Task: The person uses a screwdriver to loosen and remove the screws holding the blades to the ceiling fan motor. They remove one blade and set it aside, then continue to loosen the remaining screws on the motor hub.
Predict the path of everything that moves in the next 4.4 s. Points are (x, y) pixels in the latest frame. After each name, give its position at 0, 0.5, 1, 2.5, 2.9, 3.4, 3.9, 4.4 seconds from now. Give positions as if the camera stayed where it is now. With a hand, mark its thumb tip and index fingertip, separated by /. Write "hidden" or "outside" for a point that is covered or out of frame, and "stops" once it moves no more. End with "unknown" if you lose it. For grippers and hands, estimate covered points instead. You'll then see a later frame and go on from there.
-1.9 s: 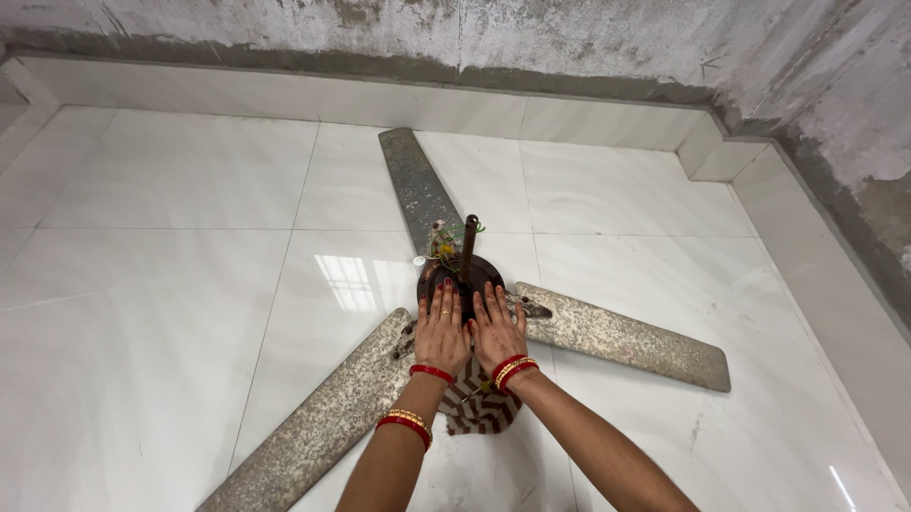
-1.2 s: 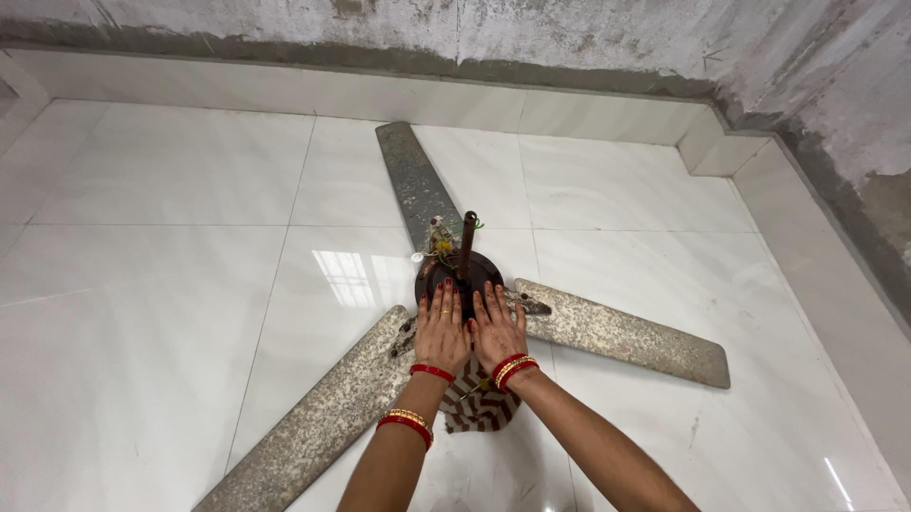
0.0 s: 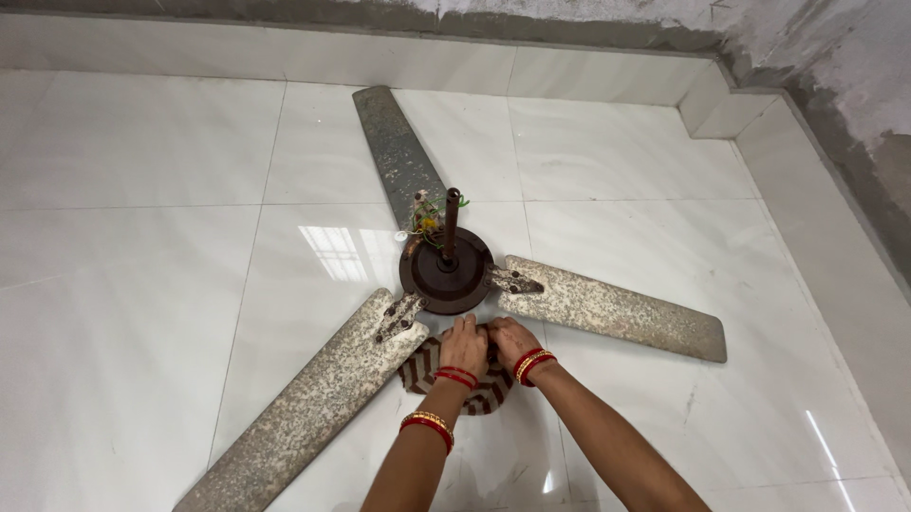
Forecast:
yellow-handled screwdriver: (474, 356) (474, 356) (474, 356) (435, 275) stops
left hand: (478, 353)/(477, 337) (474, 359)/(475, 346) (449, 361)/(449, 352) (431, 285)/(436, 274) stops
right hand: (508, 348)/(490, 336) (504, 346)/(486, 335) (507, 346)/(500, 339) (445, 274)/(436, 261) stops

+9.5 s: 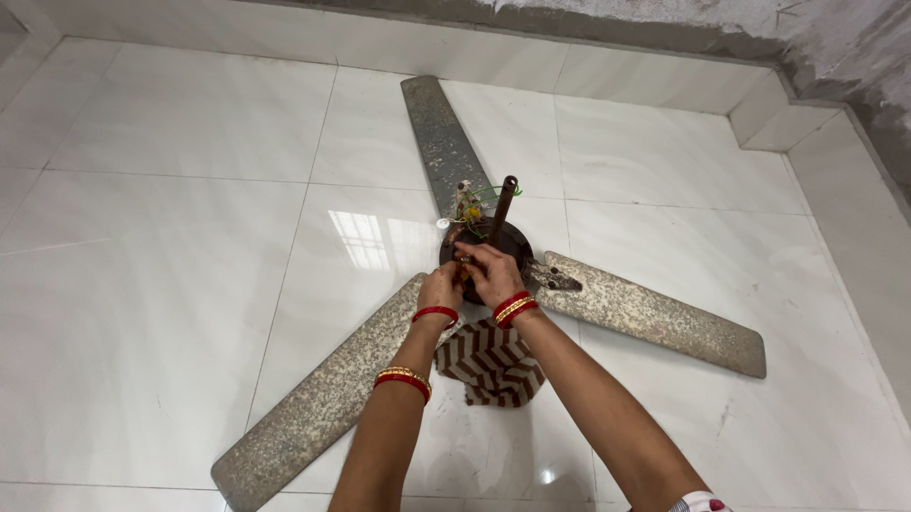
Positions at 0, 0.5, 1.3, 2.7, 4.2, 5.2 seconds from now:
right hand: (470, 269)/(457, 243) (472, 274)/(452, 256) (470, 269)/(461, 246) (460, 281)/(460, 262) (469, 283)/(468, 267) (475, 292)/(473, 280)

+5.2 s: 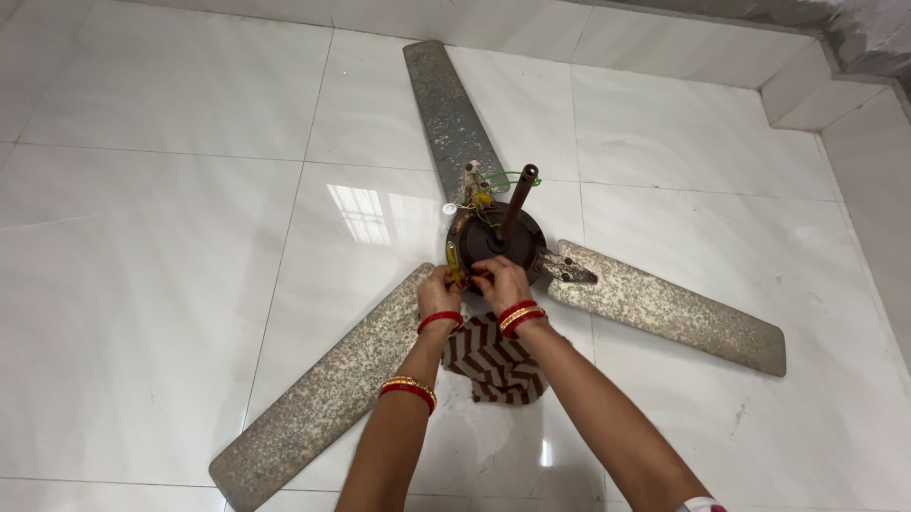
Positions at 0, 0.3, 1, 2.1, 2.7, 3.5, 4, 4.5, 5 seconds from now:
yellow-handled screwdriver: (454, 263) (452, 267) (465, 272) (483, 290) (462, 242) (462, 241) (459, 245) (467, 242) (461, 245)
left hand: (452, 285)/(453, 268) (454, 287)/(454, 273) (474, 292)/(471, 281) (482, 313)/(485, 299) (446, 257)/(455, 237) (442, 255)/(452, 231) (465, 245)/(464, 229) (460, 244)/(466, 228) (461, 248)/(466, 235)
right hand: (479, 279)/(477, 266) (476, 288)/(474, 271) (486, 290)/(483, 280) (486, 314)/(484, 298) (467, 251)/(463, 239) (469, 250)/(466, 238) (461, 256)/(464, 239) (470, 253)/(466, 231) (462, 257)/(469, 228)

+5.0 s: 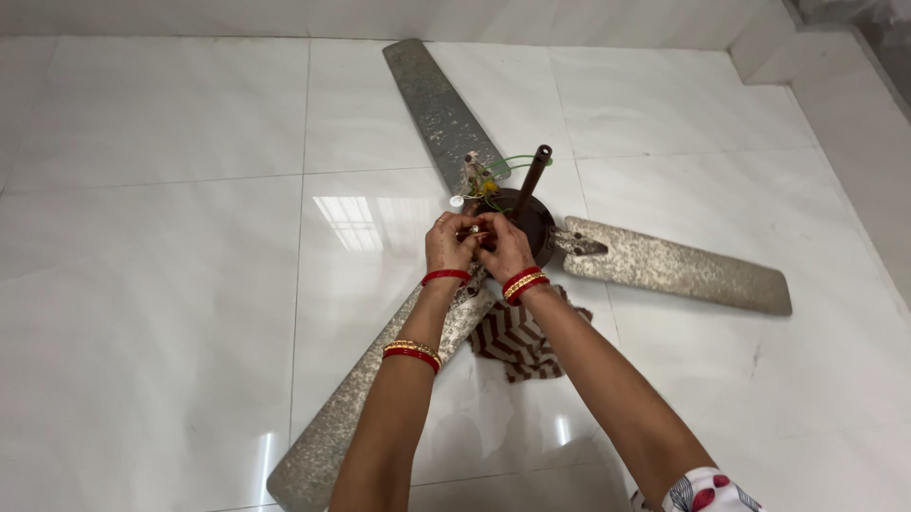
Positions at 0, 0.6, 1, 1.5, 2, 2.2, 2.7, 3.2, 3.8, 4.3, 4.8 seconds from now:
left hand: (474, 237)/(478, 225) (454, 240)/(456, 228) (462, 240)/(466, 222) (465, 239)/(466, 226) (468, 240)/(470, 227) (467, 240)/(470, 226) (468, 239)/(470, 225) (464, 239)/(468, 222) (465, 241)/(468, 225) stops
right hand: (477, 247)/(480, 217) (467, 244)/(464, 207) (476, 241)/(471, 207) (475, 247)/(466, 215) (476, 243)/(473, 227) (476, 243)/(474, 224) (474, 244)/(478, 230) (477, 240)/(469, 220) (476, 244)/(466, 220) (473, 248)/(470, 235) (478, 248)/(470, 236)

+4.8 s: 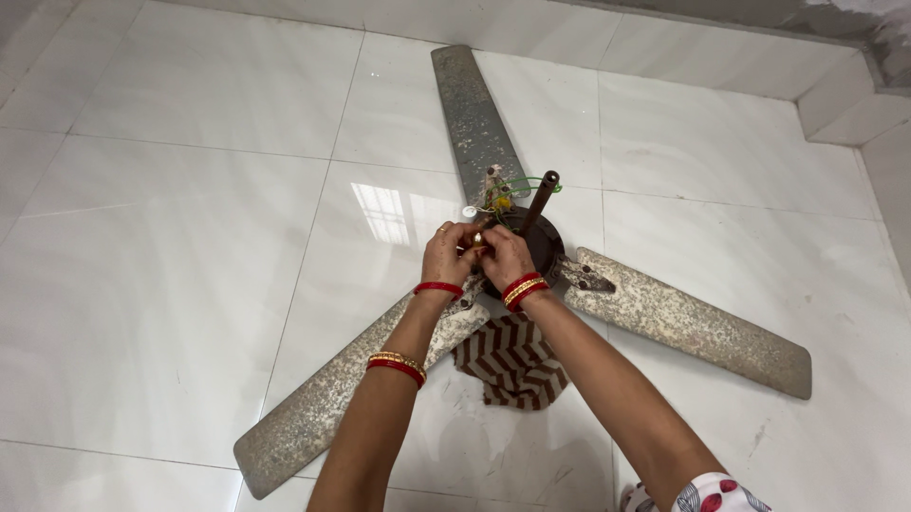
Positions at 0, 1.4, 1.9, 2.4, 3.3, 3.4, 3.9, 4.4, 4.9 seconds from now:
right hand: (486, 255)/(480, 242) (480, 246)/(470, 222) (478, 250)/(473, 222) (473, 252)/(466, 224) (475, 252)/(472, 228) (478, 251)/(472, 226) (478, 255)/(473, 236) (475, 271)/(475, 245) (480, 273)/(479, 255)

